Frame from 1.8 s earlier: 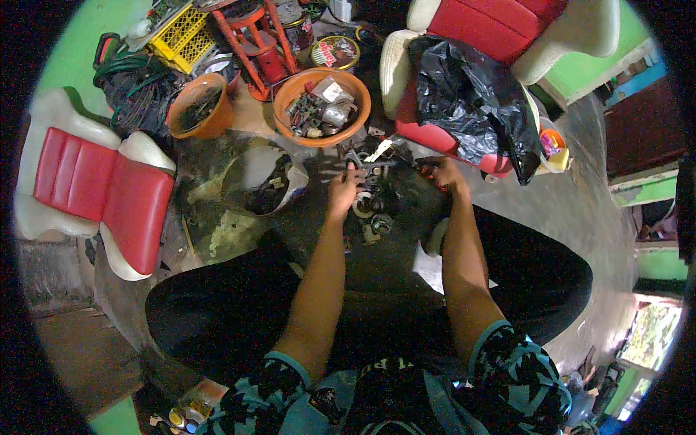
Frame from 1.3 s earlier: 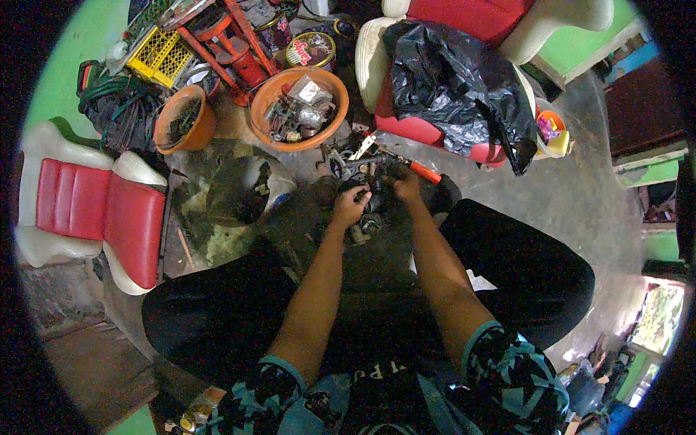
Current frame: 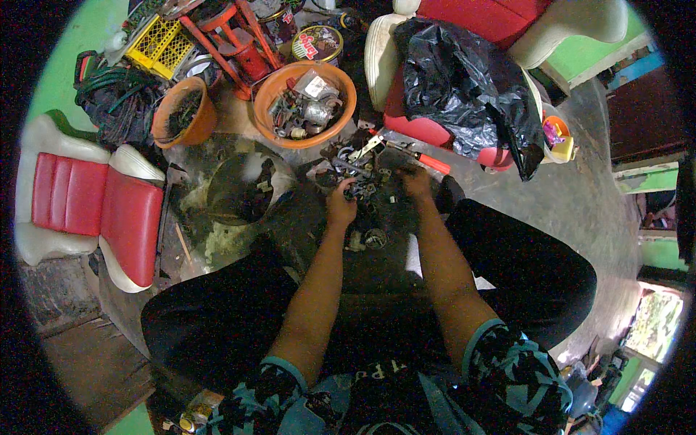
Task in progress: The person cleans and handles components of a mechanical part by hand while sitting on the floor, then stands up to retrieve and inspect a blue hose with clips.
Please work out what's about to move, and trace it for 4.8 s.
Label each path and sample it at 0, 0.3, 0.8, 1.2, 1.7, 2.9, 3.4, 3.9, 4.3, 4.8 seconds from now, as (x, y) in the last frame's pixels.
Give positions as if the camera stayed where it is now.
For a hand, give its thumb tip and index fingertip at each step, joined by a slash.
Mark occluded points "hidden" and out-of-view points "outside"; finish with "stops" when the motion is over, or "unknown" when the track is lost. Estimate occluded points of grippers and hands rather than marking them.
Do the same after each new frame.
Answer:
small grey metal bracket: hidden hidden hidden (406, 154) (372, 147) (412, 141) hidden hidden hidden hidden
left hand: (354, 196)/(353, 179) (351, 198)/(352, 180) (355, 193)/(354, 178) (351, 180)/(349, 175) (361, 147)/(361, 139) (349, 157)/(349, 160) (364, 177)/(362, 180) (351, 173)/(352, 174) (368, 194)/(370, 185) (366, 196)/(361, 190)
right hand: (396, 170)/(399, 169) (382, 177)/(382, 167) (380, 188)/(378, 169) (406, 163)/(397, 151) (394, 146)/(386, 131) (417, 146)/(408, 138) (401, 188)/(403, 182) (399, 170)/(405, 173) (405, 188)/(398, 182) (389, 190)/(390, 189)

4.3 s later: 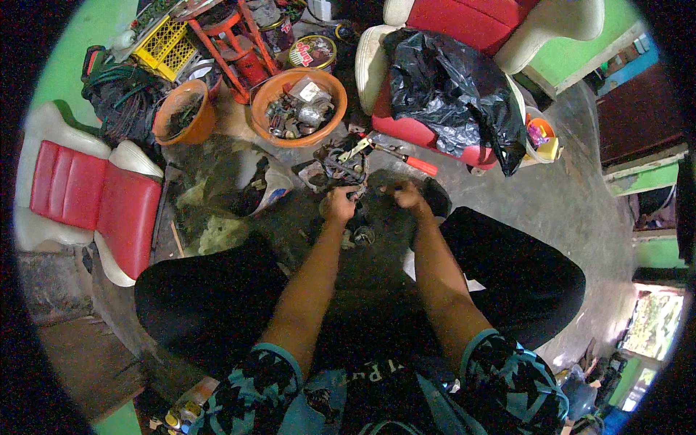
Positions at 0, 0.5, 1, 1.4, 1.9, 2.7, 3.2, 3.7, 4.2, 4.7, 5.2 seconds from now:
left hand: (354, 196)/(356, 188) (352, 198)/(347, 192) (336, 173)/(339, 172) (294, 142)/(293, 142) (301, 150)/(302, 151) (344, 185)/(339, 176) (336, 180)/(329, 180) (333, 189)/(330, 187) (322, 174)/(323, 174) (285, 155)/(289, 153) (327, 160)/(328, 158)
right hand: (389, 189)/(383, 183) (374, 192)/(375, 192) (368, 170)/(365, 164) (371, 159)/(368, 162) (372, 163)/(371, 163) (373, 173)/(377, 166) (353, 175)/(359, 170) (356, 183)/(361, 178) (326, 171)/(328, 175) (342, 131)/(338, 126) (376, 148)/(380, 137)

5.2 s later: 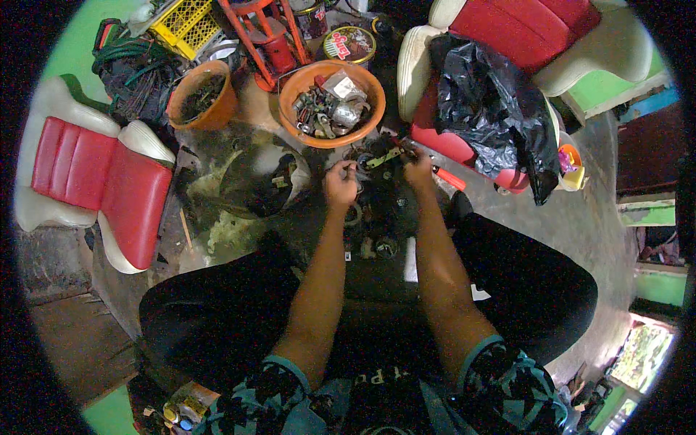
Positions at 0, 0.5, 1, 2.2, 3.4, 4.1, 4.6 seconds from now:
flat brass-coloured metal strip: (384, 158) (381, 176) (378, 191) hidden hidden hidden hidden
small shiny metal fitting: hidden hidden hidden hidden (380, 140) (360, 136) (391, 133)
left hand: (354, 165)/(354, 162) (357, 178)/(342, 164) (351, 184)/(346, 181) (346, 201)/(345, 189) (365, 151)/(363, 144) (316, 143)/(321, 145) (304, 149)/(310, 149)
right hand: (402, 155)/(407, 144) (381, 184)/(391, 176) (396, 179)/(398, 178) (354, 179)/(361, 160) (390, 141)/(388, 129) (361, 131)/(366, 132) (394, 131)/(389, 125)

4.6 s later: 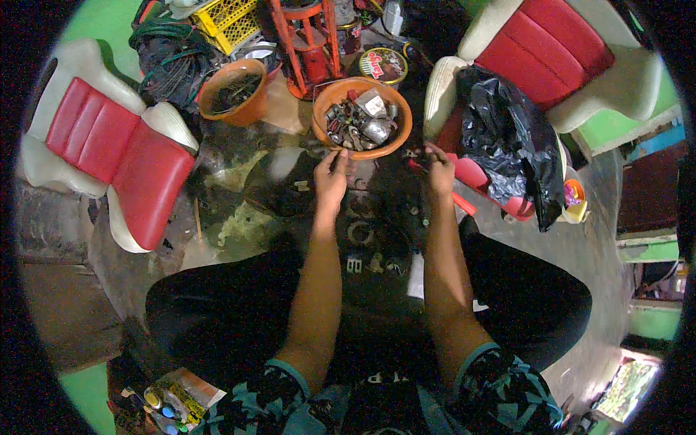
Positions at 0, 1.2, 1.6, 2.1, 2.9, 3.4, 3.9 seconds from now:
round metal disc part: hidden (431, 143) (398, 141) (391, 108) (379, 102) stops
long thin metal rod: hidden hidden hidden hidden (383, 179) (384, 178) (435, 165)
left hand: (345, 152)/(349, 153) (396, 151)/(400, 146) (377, 144)/(382, 143) (346, 147)/(347, 149) (369, 195)/(360, 192) (373, 188)/(367, 183) (401, 185)/(397, 177)
right hand: (429, 151)/(425, 145) (432, 157)/(440, 130) (410, 163)/(413, 143) (403, 126)/(414, 112) (397, 195)/(405, 192) (391, 194)/(396, 187) (428, 168)/(433, 167)

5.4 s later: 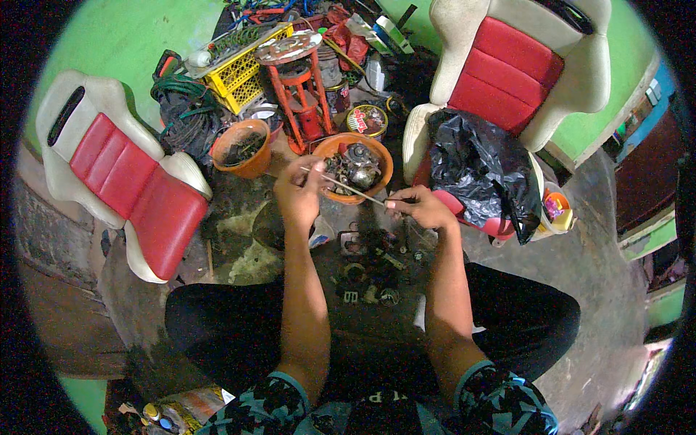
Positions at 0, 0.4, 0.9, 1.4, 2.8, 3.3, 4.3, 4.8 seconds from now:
long thin metal rod: (346, 186) (343, 183) (343, 177) (373, 148) (327, 136) hidden hidden hidden
small dark metal piece: hidden hidden hidden hidden hidden hidden (405, 248) (423, 215)
left hand: (321, 164)/(319, 161) (294, 164)/(293, 161) (296, 167)/(293, 159) (292, 177)/(289, 172) (295, 189)/(296, 187) (295, 184)/(298, 185) (369, 238)/(363, 235) (367, 215)/(366, 217)
right hand: (389, 208)/(386, 203) (404, 196)/(401, 195) (403, 180)/(400, 190) (416, 156)/(416, 155) (342, 126)/(338, 113) (356, 164)/(357, 157) (400, 250)/(407, 247) (414, 207)/(423, 204)

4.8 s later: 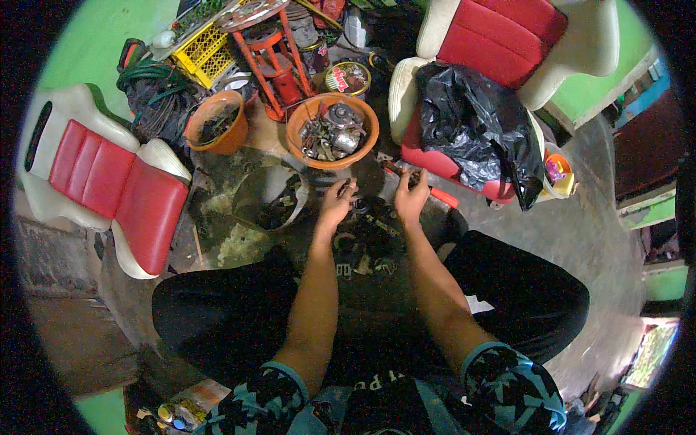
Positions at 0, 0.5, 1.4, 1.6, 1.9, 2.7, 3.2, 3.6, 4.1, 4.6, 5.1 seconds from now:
orange-handled metal tool: (434, 192) (434, 192) (434, 192) (439, 188) (398, 194) (314, 10) (299, 31) (317, 37) (306, 52) (289, 44) (267, 65)
small dark metal piece: (414, 178) (376, 123) hidden hidden hidden hidden hidden hidden hidden hidden hidden
left hand: (352, 182)/(353, 182) (312, 174)/(313, 166) (357, 199)/(356, 197) (362, 199)/(361, 197) (340, 202)/(342, 199) (324, 61)/(325, 66) (322, 61)/(319, 62) (322, 57)/(319, 63) (320, 89)/(307, 67) (328, 77)/(311, 76) (341, 91)/(312, 96)
right hand: (404, 170)/(414, 166) (367, 122)/(372, 118) (427, 193)/(433, 182) (427, 201)/(435, 191) (394, 204)/(400, 193) (379, 65)/(372, 46) (353, 58)/(357, 57) (347, 58)/(355, 58) (368, 102)/(377, 90) (375, 80)/(382, 64) (378, 111)/(370, 91)

